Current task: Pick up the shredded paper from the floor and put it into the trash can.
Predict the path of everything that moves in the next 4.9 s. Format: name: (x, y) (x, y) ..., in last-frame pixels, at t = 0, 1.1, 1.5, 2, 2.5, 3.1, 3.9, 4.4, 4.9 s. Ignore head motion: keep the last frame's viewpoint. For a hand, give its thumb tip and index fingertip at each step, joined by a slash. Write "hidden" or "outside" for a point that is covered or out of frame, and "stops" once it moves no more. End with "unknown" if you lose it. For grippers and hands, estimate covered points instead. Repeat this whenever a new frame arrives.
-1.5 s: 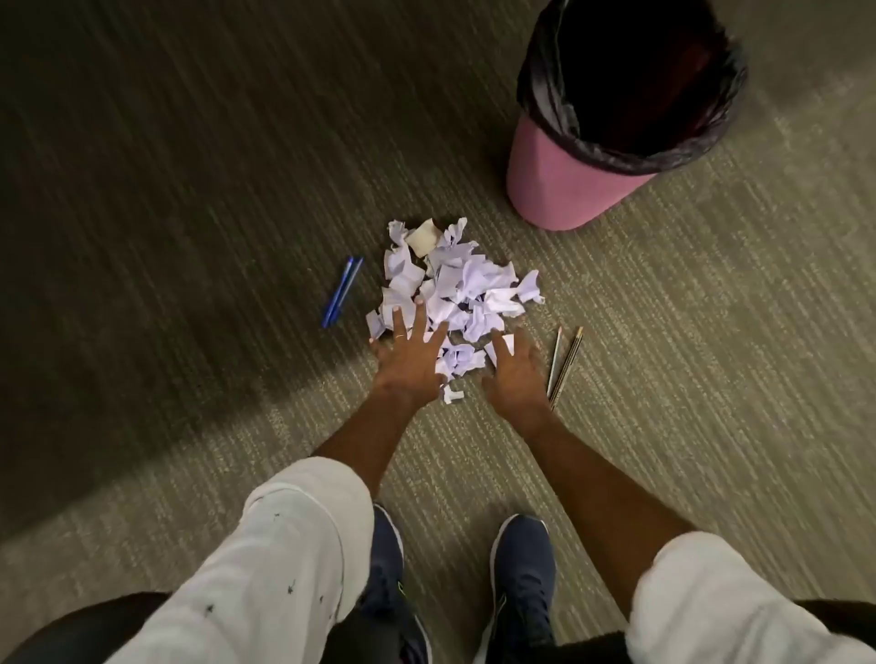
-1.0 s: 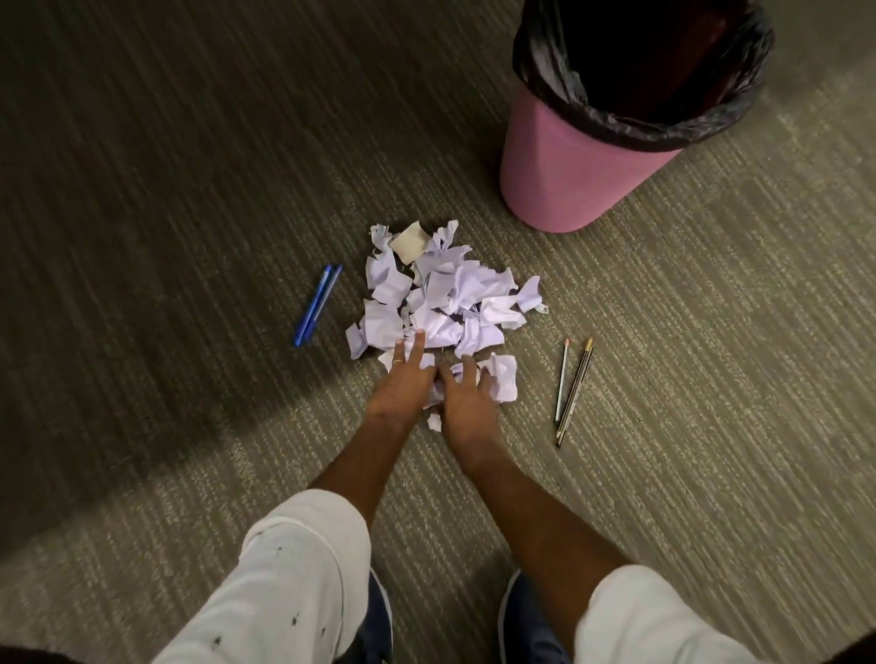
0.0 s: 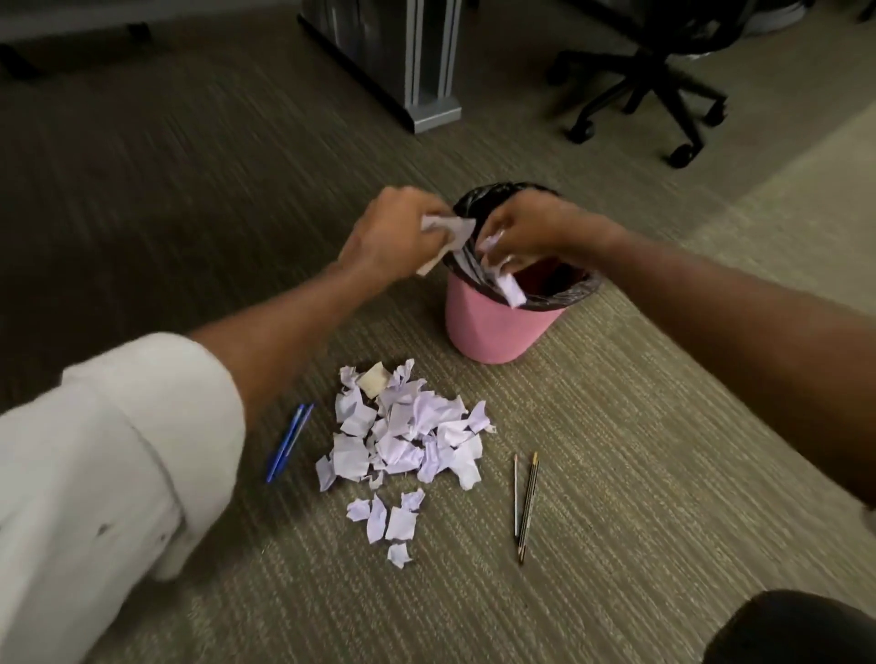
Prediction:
handful of white paper scraps: (344, 459) (344, 459) (356, 458) (356, 462) (357, 403) (463, 261) hidden hidden hidden
handful of white paper scraps: (431, 411) (431, 411) (411, 410) (408, 422) (423, 379) (531, 253) hidden hidden hidden
handful of white paper scraps: hidden hidden hidden hidden (447, 437) (447, 437) (447, 437) (447, 437) (428, 435)
left hand: (448, 230)/(451, 216) (382, 362)/(392, 352) (373, 487)/(367, 439) (351, 467)/(359, 453) (352, 416)/(359, 398) (462, 259)/(464, 236) (504, 214)/(506, 187) (373, 377)/(371, 364) (404, 483)/(406, 439)
right hand: (493, 264)/(480, 250) (415, 375)/(404, 364) (437, 434)/(403, 411) (428, 427)/(414, 426) (419, 390)/(413, 377) (529, 252)/(527, 241) (536, 210)/(533, 194) (420, 384)/(408, 374) (447, 465)/(416, 426)

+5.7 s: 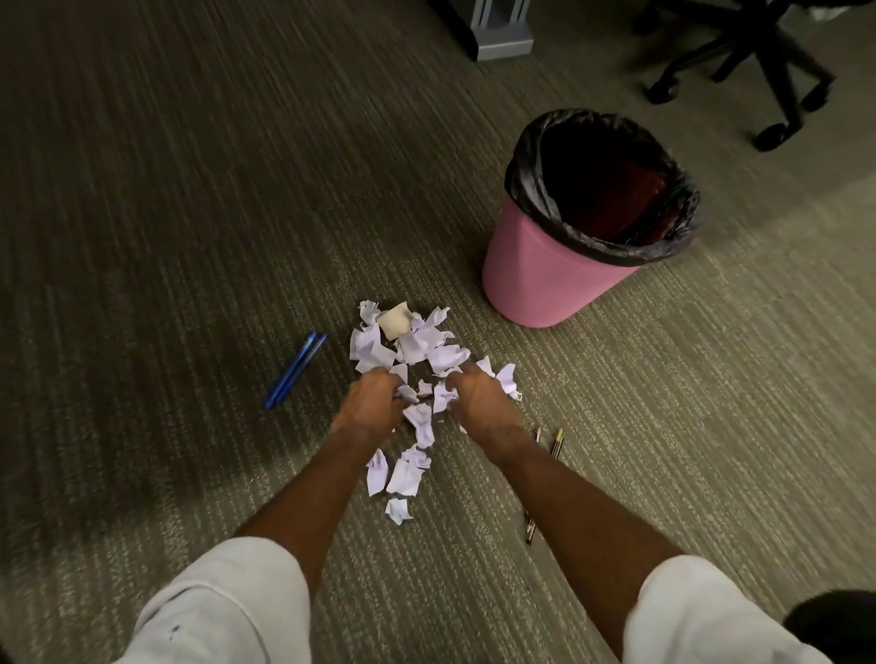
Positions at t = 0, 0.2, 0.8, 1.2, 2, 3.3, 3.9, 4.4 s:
handful of white paper scraps: (404, 393) (400, 374) (502, 197) (615, 154) (622, 172) hidden hidden hidden
handful of white paper scraps: (446, 394) (449, 380) (577, 224) (663, 181) (654, 195) hidden hidden hidden
handful of white paper scraps: (398, 468) (398, 468) (398, 468) (398, 468) (398, 468) (398, 468) (403, 452) (399, 443)
left hand: (403, 398)/(403, 398) (394, 382)/(396, 378) (496, 207)/(495, 192) (597, 163)/(598, 129) (642, 175)/(635, 114) (376, 465)/(385, 411) (388, 461)/(408, 423) (391, 450)/(395, 431)
right hand: (463, 401)/(453, 386) (457, 383)/(456, 368) (559, 214)/(547, 194) (638, 168)/(649, 146) (657, 141)/(675, 131) (412, 440)/(408, 404) (399, 488)/(404, 407) (414, 453)/(405, 428)

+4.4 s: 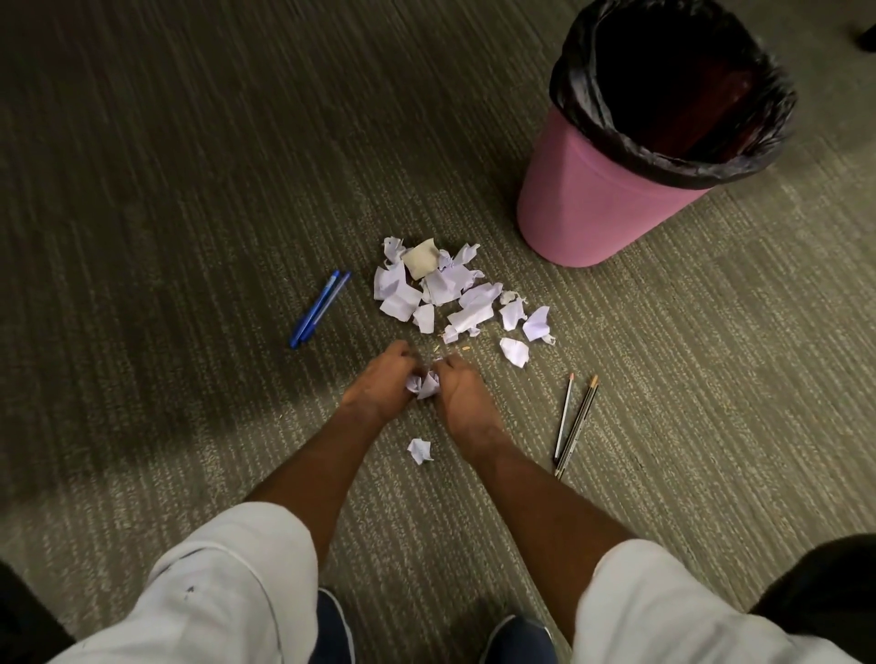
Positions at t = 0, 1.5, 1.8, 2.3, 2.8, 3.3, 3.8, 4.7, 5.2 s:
handful of white paper scraps: (424, 385) (712, 6) (763, 6) hidden hidden hidden hidden hidden hidden
small bunch of white paper scraps: (420, 450) (420, 450) (420, 450) (420, 450) (420, 450) (420, 450) (435, 457) (426, 337) (412, 320)
handful of white paper scraps: (524, 331) (524, 331) (524, 331) (524, 331) (524, 331) (524, 331) (518, 334) (503, 319) (507, 331)
left hand: (417, 392)/(421, 373) (673, 45)/outside (745, 35)/outside (764, 5)/outside (563, 92)/(563, 35) (443, 316)/(443, 287) (432, 463)/(443, 458) (416, 357)/(425, 353) (409, 330)/(426, 308)
right hand: (440, 395)/(431, 371) (720, 17)/(725, 3) (746, 41)/(751, 7) (788, 11)/outside (596, 77)/(585, 55) (528, 337)/(527, 319) (510, 364)/(506, 340) (507, 333)/(509, 320) (517, 322)/(515, 324)

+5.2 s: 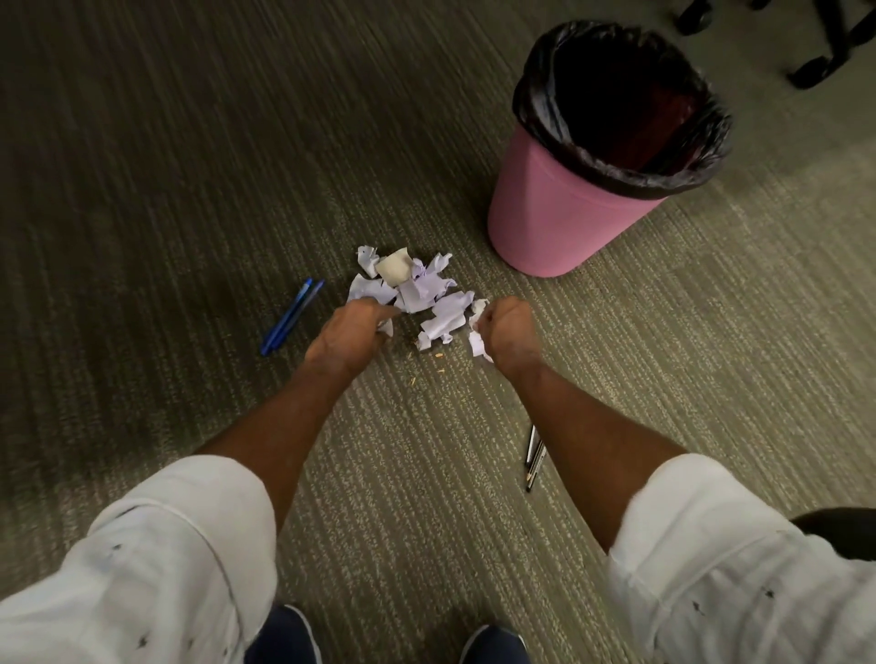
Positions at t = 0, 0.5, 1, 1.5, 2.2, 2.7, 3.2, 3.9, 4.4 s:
small bunch of white paper scraps: (385, 326) (456, 156) (646, 34) hidden hidden hidden hidden hidden hidden
handful of white paper scraps: (479, 338) (522, 183) (666, 91) hidden hidden hidden hidden hidden hidden
handful of white paper scraps: (370, 289) (370, 289) (370, 289) (370, 289) (370, 289) (381, 327) (381, 316) (389, 319) (451, 173)
handful of white paper scraps: (446, 316) (446, 316) (446, 316) (446, 316) (446, 316) (446, 316) (444, 313) (441, 312) (522, 111)
left hand: (382, 336)/(399, 314) (465, 168)/(471, 139) (649, 50)/(663, 11) (677, 58)/outside (398, 313)/(391, 282) (390, 344)/(390, 326) (384, 331)/(388, 328) (389, 319)/(398, 311) (463, 172)/(475, 128)
right hand: (488, 328)/(486, 331) (531, 152)/(533, 155) (698, 56)/(695, 56) (715, 51)/(707, 44) (494, 319)/(485, 305) (483, 350)/(478, 349) (436, 337)/(432, 337) (446, 314)/(438, 315) (526, 127)/(517, 121)

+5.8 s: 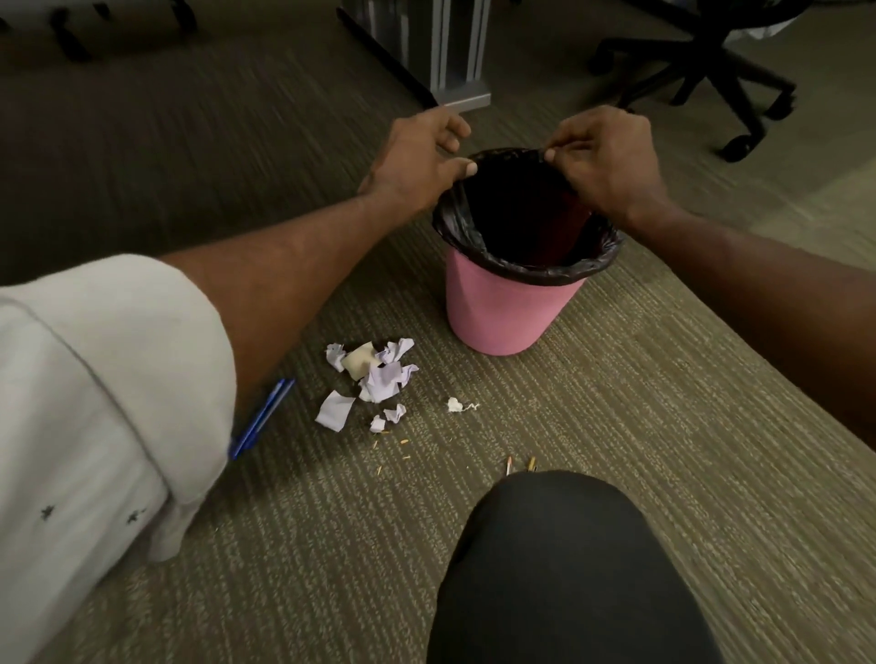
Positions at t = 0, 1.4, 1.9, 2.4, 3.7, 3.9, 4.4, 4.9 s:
handful of white paper scraps: (335, 411) (365, 414) (365, 414) (367, 383) hidden hidden hidden hidden
handful of white paper scraps: (387, 381) (377, 382) (384, 382) (403, 356) hidden hidden hidden hidden
small bunch of white paper scraps: (458, 405) (458, 405) (458, 405) (458, 405) (458, 405) (458, 405) (458, 405) (428, 387)
left hand: (470, 163)/(466, 129) (385, 429)/(376, 415) (364, 423)/(368, 414) (363, 392)/(364, 386) (531, 144)/(538, 114) (505, 157)/(510, 130) (375, 356)/(388, 346) (389, 432)/(402, 416)
right hand: (555, 149)/(545, 147) (394, 405)/(364, 387) (387, 400)/(382, 387) (410, 363)/(400, 354) (571, 155)/(564, 123) (563, 151)/(562, 125) (459, 395)/(446, 376) (442, 395)/(437, 398)

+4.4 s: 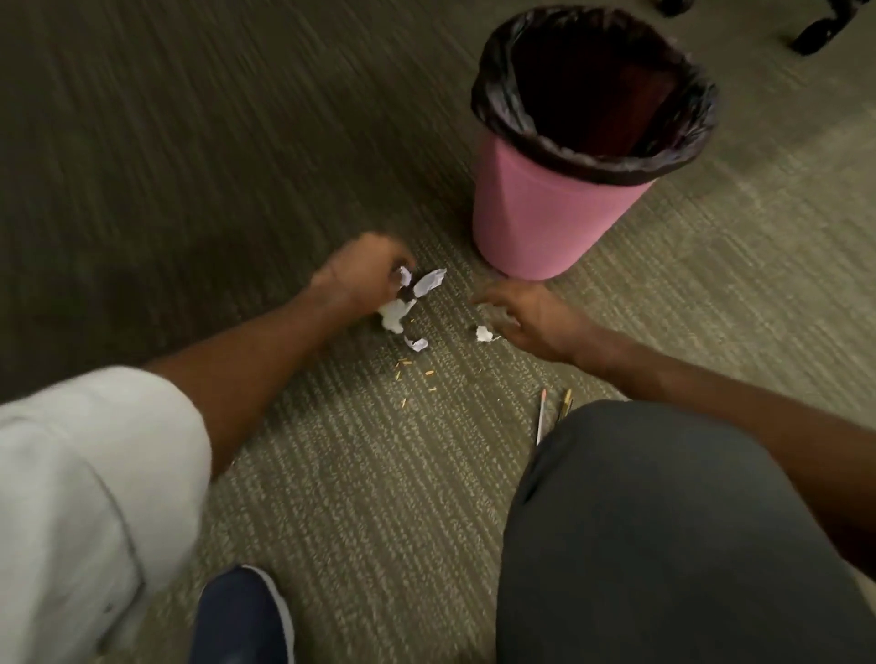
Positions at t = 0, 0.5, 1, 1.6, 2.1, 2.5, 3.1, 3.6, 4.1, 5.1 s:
small bunch of white paper scraps: (396, 315) (396, 315) (406, 321) (356, 202) outside (572, 70) hidden hidden hidden hidden
small bunch of white paper scraps: (486, 334) (454, 315) (423, 296) (416, 200) (638, 12) (608, 108) hidden hidden hidden hidden
crumpled white paper scrap: (350, 280) (350, 280) (350, 280) (350, 280) (350, 280) (350, 280) (350, 280) (356, 290) (362, 299) (437, 97)
beige paper scrap: (380, 285) (380, 285) (380, 285) (380, 285) (380, 285) (380, 285) (380, 285) (380, 285) (394, 289) (579, 28)
left hand: (401, 276)/(414, 265) (413, 363)/(427, 346) (396, 338)/(411, 323) (368, 218)/(369, 201) outside outside (400, 193)/(407, 169) (389, 310)/(373, 270) (364, 303)/(364, 303) (454, 114)/(458, 82)
right hand: (496, 322)/(480, 300) (473, 323)/(466, 326) (427, 299)/(415, 286) (418, 198)/(413, 184) (653, 8)/outside outside (462, 189)/(446, 178) (417, 299)/(401, 248) (391, 304)/(393, 280) (541, 42)/(575, 15)

